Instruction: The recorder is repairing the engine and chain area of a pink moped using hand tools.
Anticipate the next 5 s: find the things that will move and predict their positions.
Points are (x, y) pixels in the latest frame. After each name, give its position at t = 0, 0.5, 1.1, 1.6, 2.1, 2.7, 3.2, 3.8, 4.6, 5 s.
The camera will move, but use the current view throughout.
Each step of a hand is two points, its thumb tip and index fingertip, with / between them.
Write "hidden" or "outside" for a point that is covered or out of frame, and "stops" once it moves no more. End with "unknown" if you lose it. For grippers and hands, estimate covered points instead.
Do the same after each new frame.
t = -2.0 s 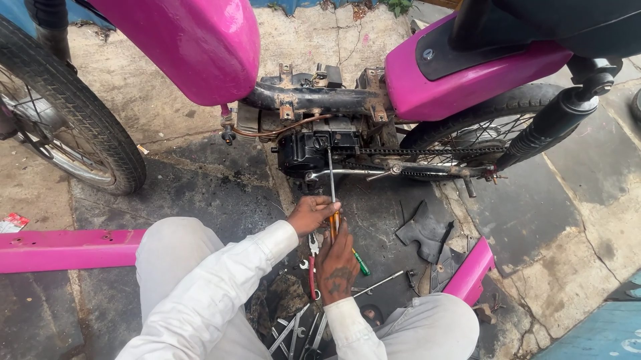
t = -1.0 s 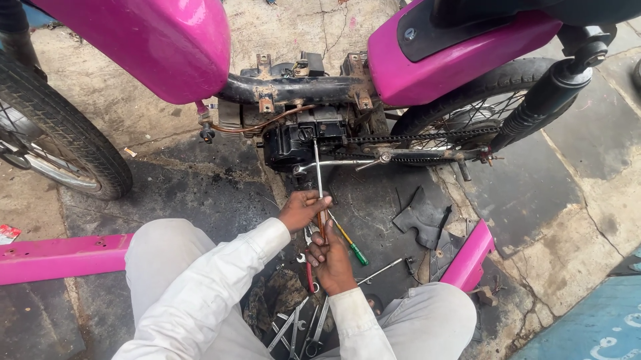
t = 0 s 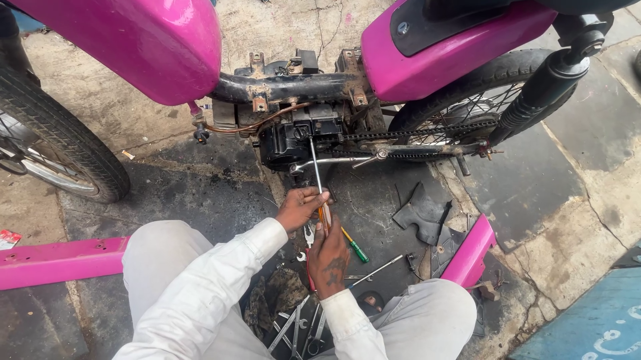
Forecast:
right hand: (321, 225)/(333, 214) (329, 220)/(312, 218) (319, 231)/(337, 211) (320, 225)/(333, 213) (325, 221)/(313, 221) (311, 227)/(330, 211) (320, 226)/(333, 216) (330, 220)/(311, 222) (320, 229)/(339, 213) (321, 228)/(331, 216)

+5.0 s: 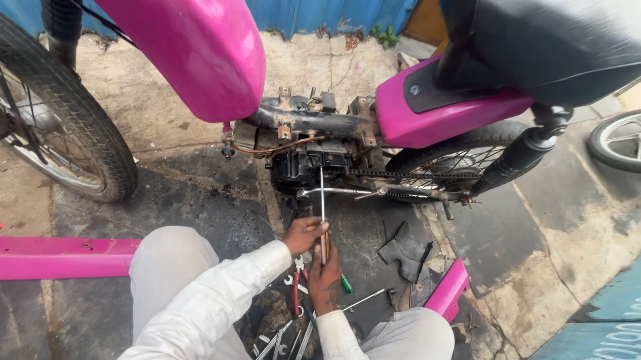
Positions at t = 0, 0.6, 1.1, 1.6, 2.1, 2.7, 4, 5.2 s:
left hand: (326, 225)/(324, 220) (323, 225)/(330, 235) (319, 223)/(328, 229) stops
right hand: (319, 247)/(327, 238) (320, 241)/(335, 227) (327, 234)/(325, 228) (336, 230)/(319, 235) (319, 247)/(336, 230) (328, 236)/(331, 230) (317, 242)/(334, 232) (323, 234)/(333, 225)

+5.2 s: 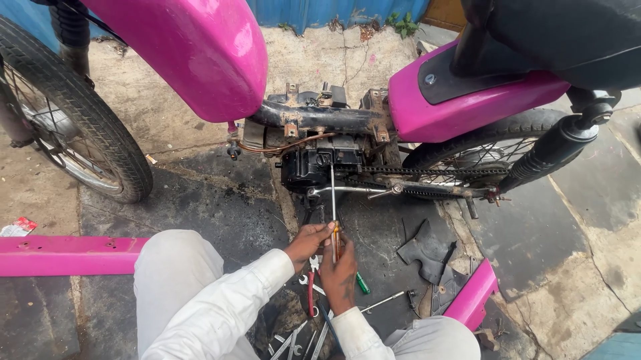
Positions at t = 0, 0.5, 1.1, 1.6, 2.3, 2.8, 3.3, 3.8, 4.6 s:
left hand: (332, 225)/(338, 236) (330, 224)/(340, 233) (330, 226)/(338, 234) (320, 213)/(318, 217) (320, 207)/(331, 218) (323, 207)/(329, 216) (315, 205)/(328, 219) (312, 204)/(325, 217) (315, 207)/(321, 220)
right hand: (330, 243)/(340, 233) (329, 243)/(341, 232) (330, 237)/(325, 234) (330, 237)/(342, 228) (327, 236)/(337, 223) (331, 240)/(342, 227) (331, 240)/(342, 228) (336, 233)/(342, 224) (332, 232)/(338, 222)

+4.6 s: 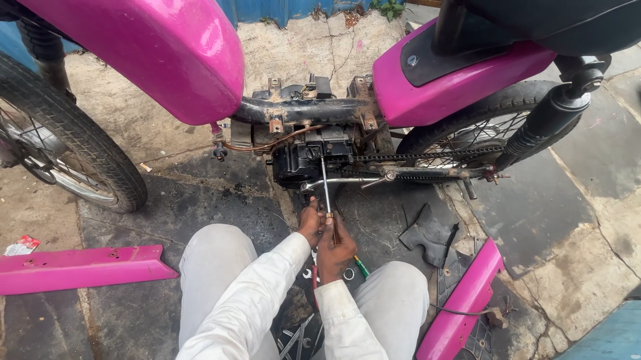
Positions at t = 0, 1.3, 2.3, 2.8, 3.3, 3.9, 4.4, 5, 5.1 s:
long orange-handled screwdriver: (327, 204) (299, 224) (300, 221) (301, 218) stops
left hand: (312, 198)/(319, 210) (301, 201)/(294, 181) (310, 221)/(308, 221) (307, 220)/(301, 223) (301, 222)/(311, 244) (298, 223)/(310, 238) (309, 222)/(310, 239) (304, 216)/(309, 241) (307, 216)/(309, 242)
right hand: (329, 221)/(334, 211) (301, 245)/(296, 233) (308, 236)/(299, 231) (307, 237)/(294, 242) (305, 237)/(299, 225) (300, 238)/(303, 222) (329, 242)/(312, 229) (333, 243)/(328, 256) (331, 242)/(328, 256)

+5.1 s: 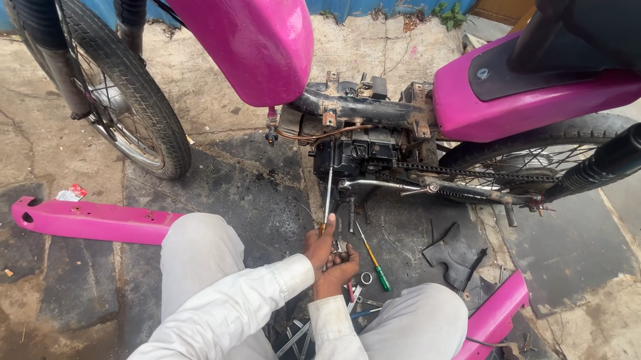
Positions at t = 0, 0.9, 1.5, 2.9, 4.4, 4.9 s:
right hand: (350, 246)/(345, 258) (342, 244)/(336, 248) (337, 243)/(331, 244) (346, 241)/(338, 240) (352, 242)/(340, 257) (348, 240)/(334, 255)

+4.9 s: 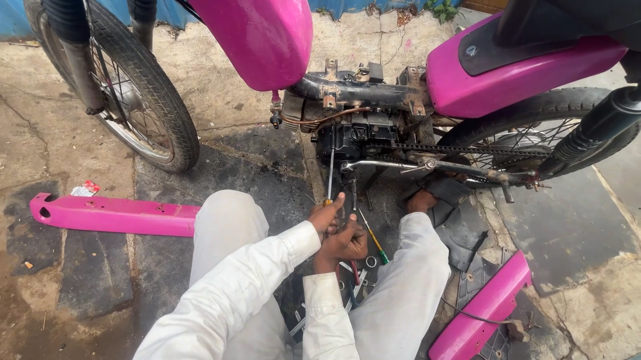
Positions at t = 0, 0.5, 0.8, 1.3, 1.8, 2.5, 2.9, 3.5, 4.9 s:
long orange-handled screwdriver: (329, 196) (330, 195) (331, 194) (332, 197) (336, 201) (339, 205) (338, 201) (339, 199) (317, 206)
left hand: (342, 194)/(334, 211) (345, 193)/(337, 207) (343, 195)/(338, 209) (341, 204)/(340, 215) (349, 200)/(335, 208) (328, 249)/(330, 240) (334, 249)/(338, 240) (335, 252)/(338, 242) (320, 178)/(318, 165)
right hand: (354, 217)/(340, 231) (354, 212)/(342, 227) (350, 210)/(337, 228) (340, 210)/(336, 227) (355, 223)/(342, 219) (360, 223)/(352, 214) (357, 223)/(353, 222) (352, 220)/(351, 222) (321, 218)/(316, 217)

